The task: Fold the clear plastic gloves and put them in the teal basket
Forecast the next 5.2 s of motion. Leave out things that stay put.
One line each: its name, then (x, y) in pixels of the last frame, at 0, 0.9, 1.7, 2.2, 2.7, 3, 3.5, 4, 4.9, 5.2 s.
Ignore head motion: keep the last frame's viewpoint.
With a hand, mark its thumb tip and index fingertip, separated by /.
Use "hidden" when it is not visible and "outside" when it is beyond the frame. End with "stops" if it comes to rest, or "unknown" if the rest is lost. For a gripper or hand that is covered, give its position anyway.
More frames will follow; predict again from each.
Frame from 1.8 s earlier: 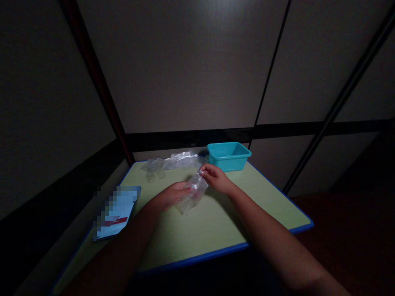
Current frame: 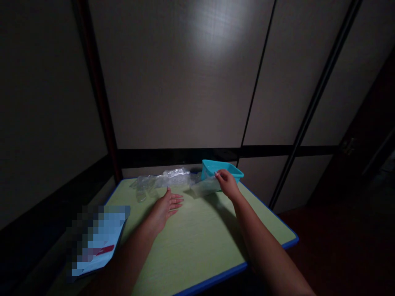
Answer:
teal plastic basket: (222, 173) (188, 183) (196, 189) (206, 206) stops
clear plastic glove: (205, 187) (182, 229) (224, 211) (216, 180) (209, 192) (208, 195) (215, 198) (213, 193) (204, 206) (205, 207)
left hand: (172, 187)/(182, 198) (169, 183)/(173, 181) (178, 188)/(178, 183) (183, 189)/(185, 192) (183, 191)/(185, 194) (184, 191)/(180, 178) (221, 192)/(218, 173) (217, 191)/(209, 195) (208, 210)/(211, 200) (212, 212)/(214, 204)
right hand: (215, 172)/(216, 177) (188, 210)/(189, 217) (227, 180)/(226, 185) (230, 165)/(230, 172) (220, 171)/(222, 178) (217, 175)/(217, 180) (215, 180)/(214, 185) (220, 169)/(220, 175) (227, 166)/(221, 173) (226, 167)/(220, 175)

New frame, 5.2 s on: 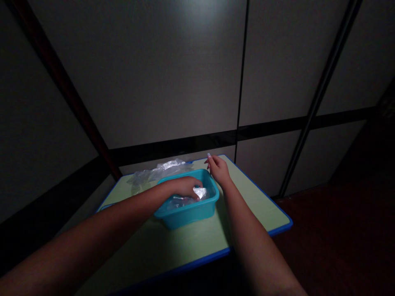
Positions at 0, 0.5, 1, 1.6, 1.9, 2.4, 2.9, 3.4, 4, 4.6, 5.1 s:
clear plastic glove: (190, 197) (191, 197) (190, 199) (188, 200) (188, 199) (184, 199) (187, 196) (188, 196) (181, 201) stops
left hand: (197, 201)/(202, 193) (202, 197)/(205, 193) (197, 200)/(202, 195) (191, 201)/(197, 193) (191, 201)/(198, 186) (185, 203)/(187, 195) (187, 191)/(191, 186) (186, 202)/(188, 195) (176, 200)/(180, 201) (174, 202)/(178, 194) (178, 203)/(179, 208)
right hand: (208, 155)/(206, 164) (208, 156)/(205, 164) (208, 155)/(205, 165) (207, 156)/(204, 165) (207, 156)/(204, 165) (207, 156)/(204, 165) (206, 157)/(204, 165) (193, 162)/(193, 167) (192, 202)/(186, 202) (187, 199)/(188, 196) (188, 200)/(189, 195)

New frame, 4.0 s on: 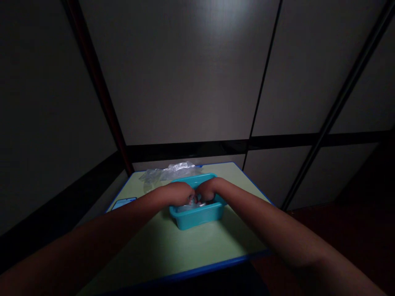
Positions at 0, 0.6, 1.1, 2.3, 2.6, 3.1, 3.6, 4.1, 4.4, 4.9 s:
left hand: (190, 203)/(193, 204) (188, 204)/(191, 197) (194, 206)/(194, 211) (175, 211)/(183, 208) (174, 211)/(183, 207) (174, 212)/(182, 209) (175, 211)/(183, 208) (174, 212)/(183, 209) (176, 210)/(183, 208) (174, 208)/(183, 208)
right hand: (204, 206)/(198, 206) (200, 203)/(200, 200) (199, 204)/(200, 198) (194, 202)/(191, 198) (192, 199)/(194, 196) (195, 196)/(187, 196) (202, 196)/(198, 193) (200, 201)/(196, 203) (203, 202)/(200, 202) (203, 203)/(201, 204)

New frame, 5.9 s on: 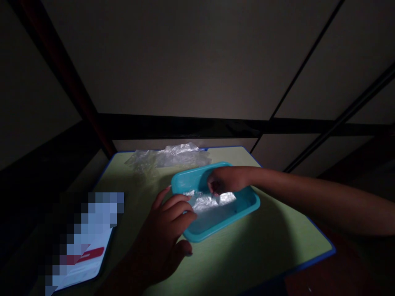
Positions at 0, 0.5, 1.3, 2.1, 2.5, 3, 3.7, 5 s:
teal plastic basket: (214, 201) (212, 201) (211, 200) (210, 199) (210, 199) (211, 198) (209, 198) (207, 197)
left hand: (198, 250)/(202, 222) (194, 255)/(201, 222) (198, 255)/(202, 224) (200, 250)/(202, 225) (200, 249)/(204, 220) (199, 247)/(201, 224) (202, 241)/(200, 227) (201, 241)/(200, 230)
right hand: (219, 195)/(213, 197) (211, 196)/(210, 192) (209, 201)/(204, 200) (208, 201)/(204, 191) (206, 210)/(197, 199) (207, 203)/(195, 196) (230, 205)/(222, 210) (202, 210)/(191, 197)

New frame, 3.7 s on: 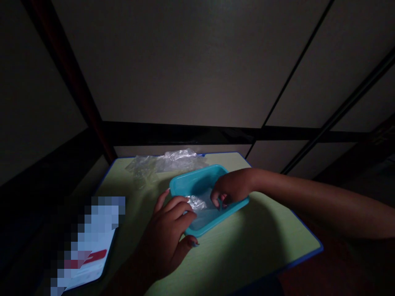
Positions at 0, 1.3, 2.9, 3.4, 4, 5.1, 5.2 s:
teal plastic basket: (207, 200) (205, 199) (222, 191) (250, 161) (231, 154) (237, 157) (237, 157)
clear plastic glove: (204, 209) (204, 211) (216, 196) hidden hidden hidden hidden
left hand: (202, 237)/(199, 226) (201, 237)/(200, 228) (161, 186)/(180, 187) (163, 186)/(177, 187) (164, 189)/(170, 184) (169, 189)/(176, 185) (171, 190)/(177, 187)
right hand: (226, 206)/(219, 211) (200, 212)/(191, 200) (241, 173)/(242, 177) (268, 151)/(268, 155) (242, 143)/(244, 147) (194, 186)/(197, 174) (198, 187)/(199, 174)

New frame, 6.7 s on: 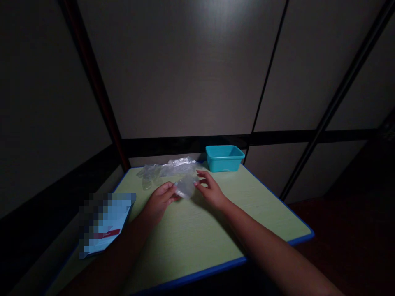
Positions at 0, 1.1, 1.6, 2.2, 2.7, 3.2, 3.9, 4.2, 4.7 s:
clear plastic glove: (186, 187) (188, 195) (192, 197) (191, 200) (192, 202) (190, 202) (189, 193) (192, 194) (192, 191)
left hand: (178, 186)/(178, 190) (175, 185)/(173, 186) (191, 198)/(187, 189) (191, 200)/(189, 192) (189, 196)/(185, 193) (185, 193)/(181, 194) (180, 186)/(177, 192) (191, 193)/(193, 191) (180, 185)/(186, 185)
right hand: (195, 184)/(196, 173) (200, 180)/(202, 178) (199, 182)/(202, 178) (197, 178)/(196, 177) (196, 183)/(192, 179) (187, 202)/(192, 194) (195, 184)/(198, 185) (192, 187)/(196, 188) (199, 178)/(202, 181)

